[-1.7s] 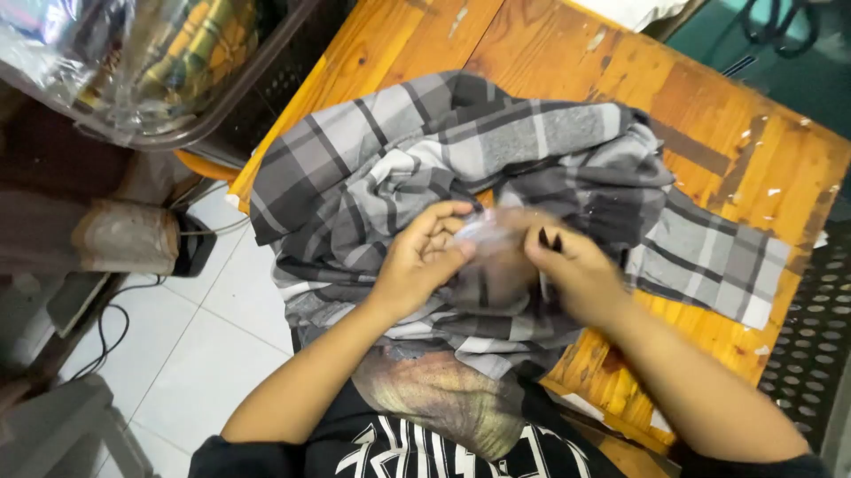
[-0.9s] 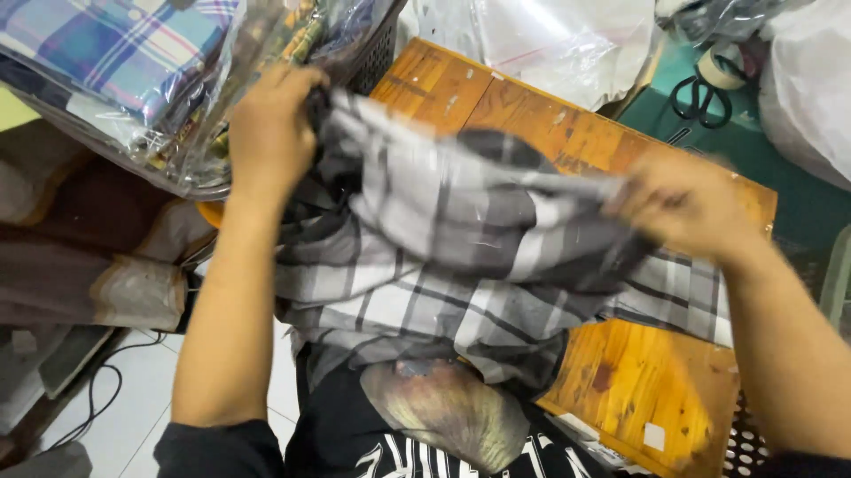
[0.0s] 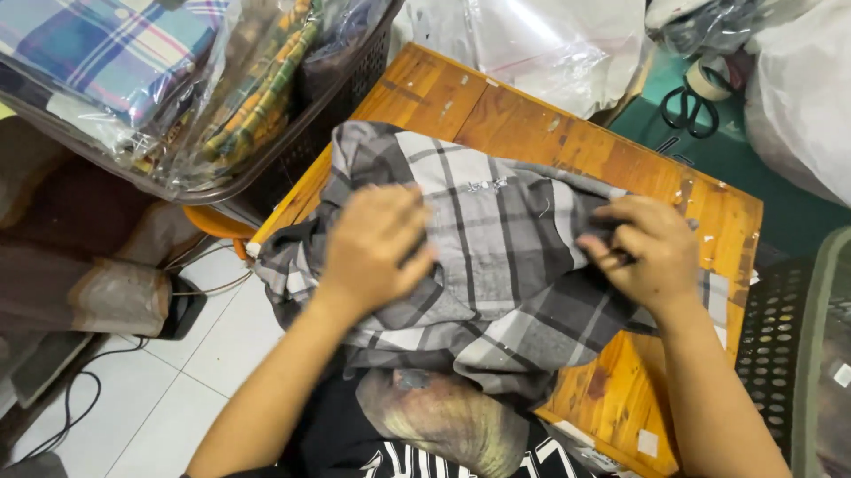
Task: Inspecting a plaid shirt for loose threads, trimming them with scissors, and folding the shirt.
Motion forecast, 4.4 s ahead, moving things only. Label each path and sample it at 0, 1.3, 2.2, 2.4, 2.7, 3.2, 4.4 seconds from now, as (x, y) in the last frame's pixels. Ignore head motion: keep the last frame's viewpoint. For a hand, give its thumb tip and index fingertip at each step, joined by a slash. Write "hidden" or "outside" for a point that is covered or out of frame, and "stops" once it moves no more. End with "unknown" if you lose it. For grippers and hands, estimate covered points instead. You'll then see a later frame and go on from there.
gray plaid shirt: (479, 259) (467, 262) (477, 296) (481, 293) (470, 292) (468, 294) (460, 240)
black thread snips: hidden (610, 242) (533, 303) (512, 319) hidden hidden hidden
left hand: (438, 243)/(430, 213) (352, 298)/(353, 300) (421, 283)/(414, 278) (423, 274)/(391, 235) (398, 267)/(383, 234) (417, 250)/(409, 250) (411, 290)/(409, 266)
right hand: (579, 238)/(618, 251) (581, 238)/(608, 249) (529, 289)/(567, 306) (481, 305)/(507, 307) (494, 294)/(523, 297) (514, 250)/(553, 265) (448, 339)/(508, 335)

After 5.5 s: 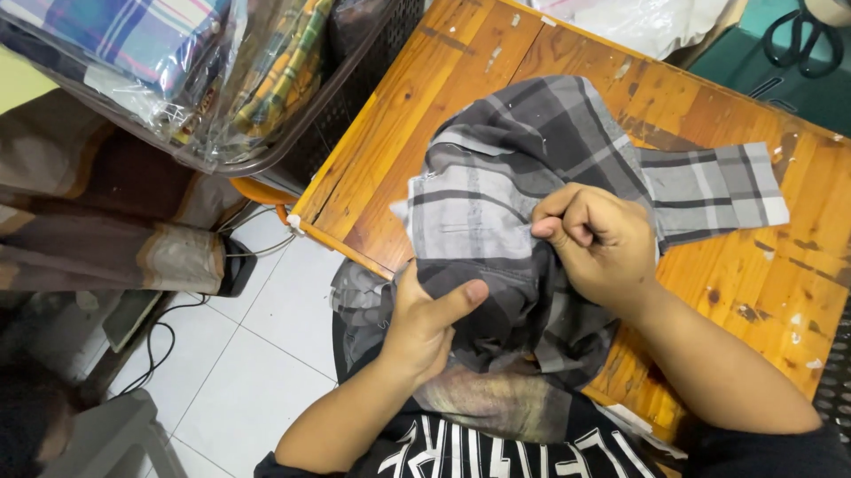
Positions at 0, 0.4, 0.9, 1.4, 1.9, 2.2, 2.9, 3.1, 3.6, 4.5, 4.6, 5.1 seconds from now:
left hand: (488, 279)/(467, 239) (512, 297)/(498, 252) (520, 296)/(501, 274) (511, 304)/(504, 293) (501, 292)/(488, 275) (496, 288)/(486, 276) (506, 291)/(496, 274) (507, 288)/(497, 271) (506, 283)/(494, 268) (512, 282)/(499, 273) stops
right hand: (532, 210)/(585, 254) (527, 214)/(582, 252) (537, 210)/(596, 251) (528, 300)/(596, 318) (611, 326)/(581, 296) (567, 292)/(541, 276) (533, 254)/(558, 290) (533, 250)/(564, 291) stops

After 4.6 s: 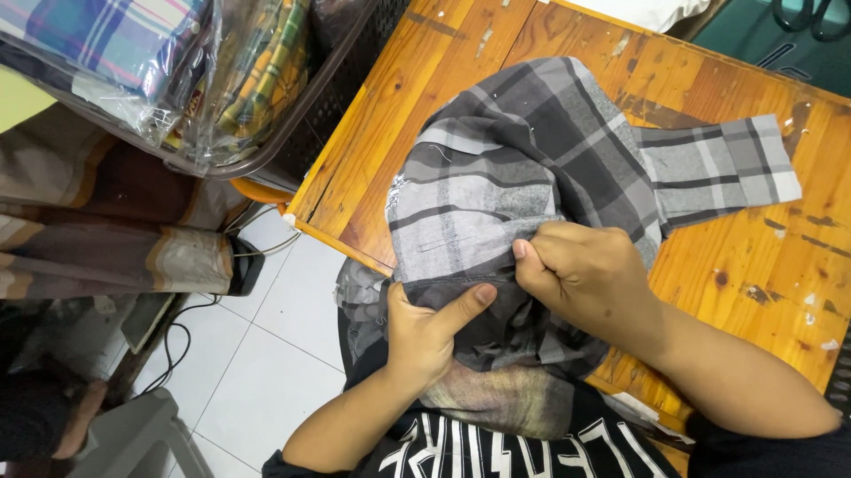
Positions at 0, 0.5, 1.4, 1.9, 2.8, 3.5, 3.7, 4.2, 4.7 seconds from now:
right hand: (519, 239)/(554, 286) (518, 238)/(554, 283) (514, 239)/(550, 284) (516, 235)/(550, 282) (511, 241)/(543, 281) (505, 245)/(538, 282) stops

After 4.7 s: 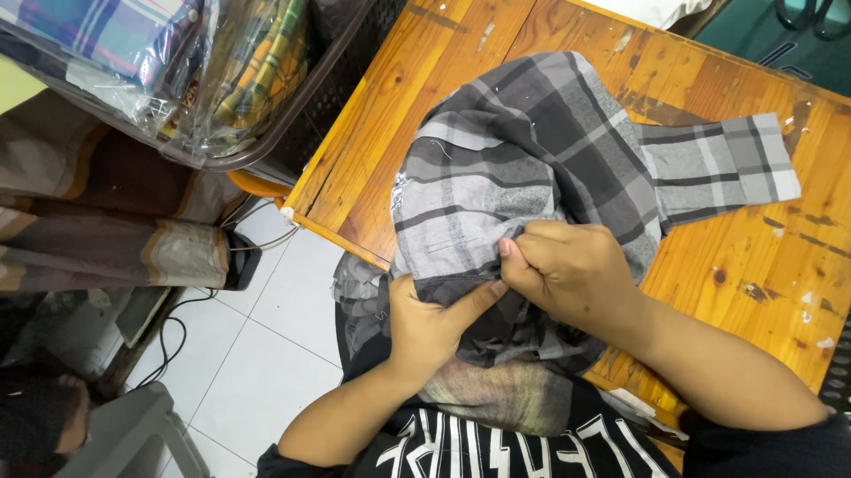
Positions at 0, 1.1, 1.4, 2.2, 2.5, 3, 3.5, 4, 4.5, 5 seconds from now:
gray plaid shirt: (512, 212) (506, 214) (497, 208) (486, 218) (487, 221) (482, 218) (477, 230) (486, 240) (501, 241) (529, 229)
black thread snips: hidden (546, 231) (517, 232) (579, 164) (585, 166) (572, 179) (574, 183) (576, 188) (577, 243) hidden
left hand: (504, 271)/(493, 265) (443, 247)/(445, 238) (347, 202)/(358, 209) (361, 211)/(318, 159) (351, 193)/(306, 176) (296, 213)/(285, 215) (436, 369)/(455, 361) (423, 438)/(433, 402) (418, 321)/(432, 305) (539, 386)/(590, 350)
right hand: (502, 241)/(532, 277) (495, 235)/(540, 242) (494, 239)/(521, 239) (536, 171)/(570, 181) (537, 160)/(571, 184) (533, 163)/(566, 175) (511, 209)/(520, 233) (541, 192)/(600, 198) (534, 284)/(574, 261) (644, 124)/(668, 136)

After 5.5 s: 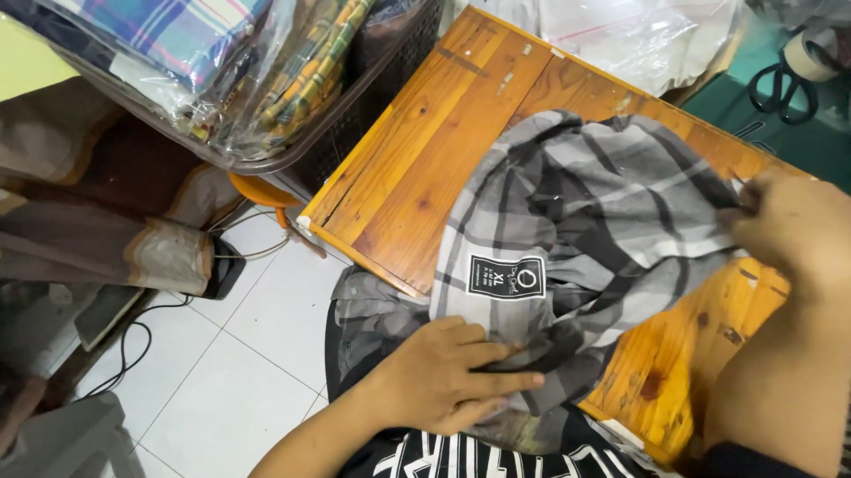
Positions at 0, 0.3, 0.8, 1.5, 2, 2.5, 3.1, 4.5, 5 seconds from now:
gray plaid shirt: (565, 259) (546, 271) (527, 258) (555, 270) (601, 295) (495, 267) (490, 249) (495, 232) (501, 231)
black thread snips: hidden hidden hidden (666, 231) (766, 260) outside (760, 171) (609, 338) (690, 329)
left hand: (511, 402)/(541, 381) (548, 277)/(513, 231) (436, 172)/(455, 165) (554, 375)/(562, 342) (570, 288)/(586, 250) (233, 166)/(241, 147) (279, 199)/(254, 173) (493, 247)/(507, 220) (503, 265)/(498, 215)
right hand: (728, 222)/(747, 226) (548, 236)/(562, 220) (620, 204)/(643, 248) (600, 253)/(606, 232) (697, 266)/(705, 222) (813, 192)/outside (715, 158)/(748, 187) (582, 308)/(605, 315) (648, 277)/(667, 325)

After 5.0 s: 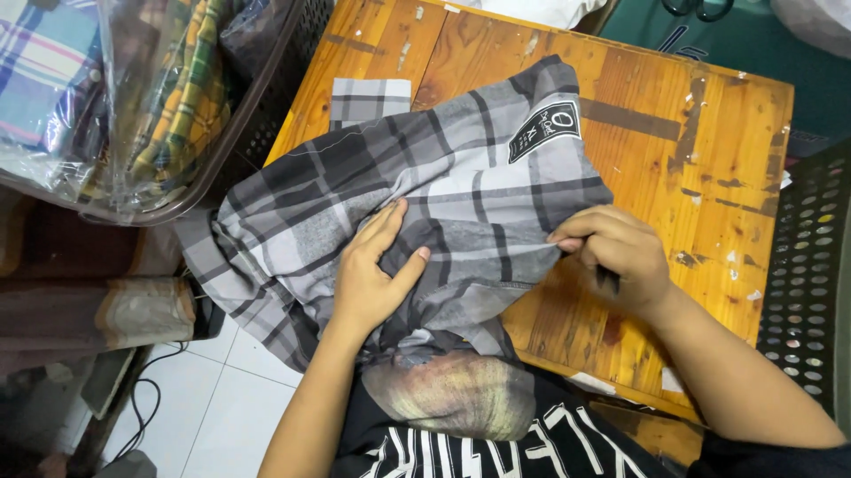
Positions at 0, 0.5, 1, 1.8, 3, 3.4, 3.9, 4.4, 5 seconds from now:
gray plaid shirt: (406, 223) (402, 225) (413, 232) (421, 247) (408, 247) (408, 247) (413, 243) (413, 243) (406, 245)
black thread snips: (608, 279) (604, 300) (629, 181) hidden hidden hidden hidden hidden hidden
left hand: (424, 254)/(405, 205) (513, 322)/(509, 280) (519, 368)/(521, 362) (511, 388)/(520, 367) (510, 286)/(487, 263) (517, 298)/(488, 251) (512, 297)/(486, 224) (506, 295)/(481, 214) (508, 297)/(482, 217)
right hand: (557, 236)/(588, 279) (542, 263)/(582, 294) (585, 208)/(625, 200) (555, 205)/(558, 200) (564, 230)/(563, 226) (567, 229)/(564, 226) (571, 235)/(568, 231) (574, 237)/(571, 233) (581, 243)/(576, 237)

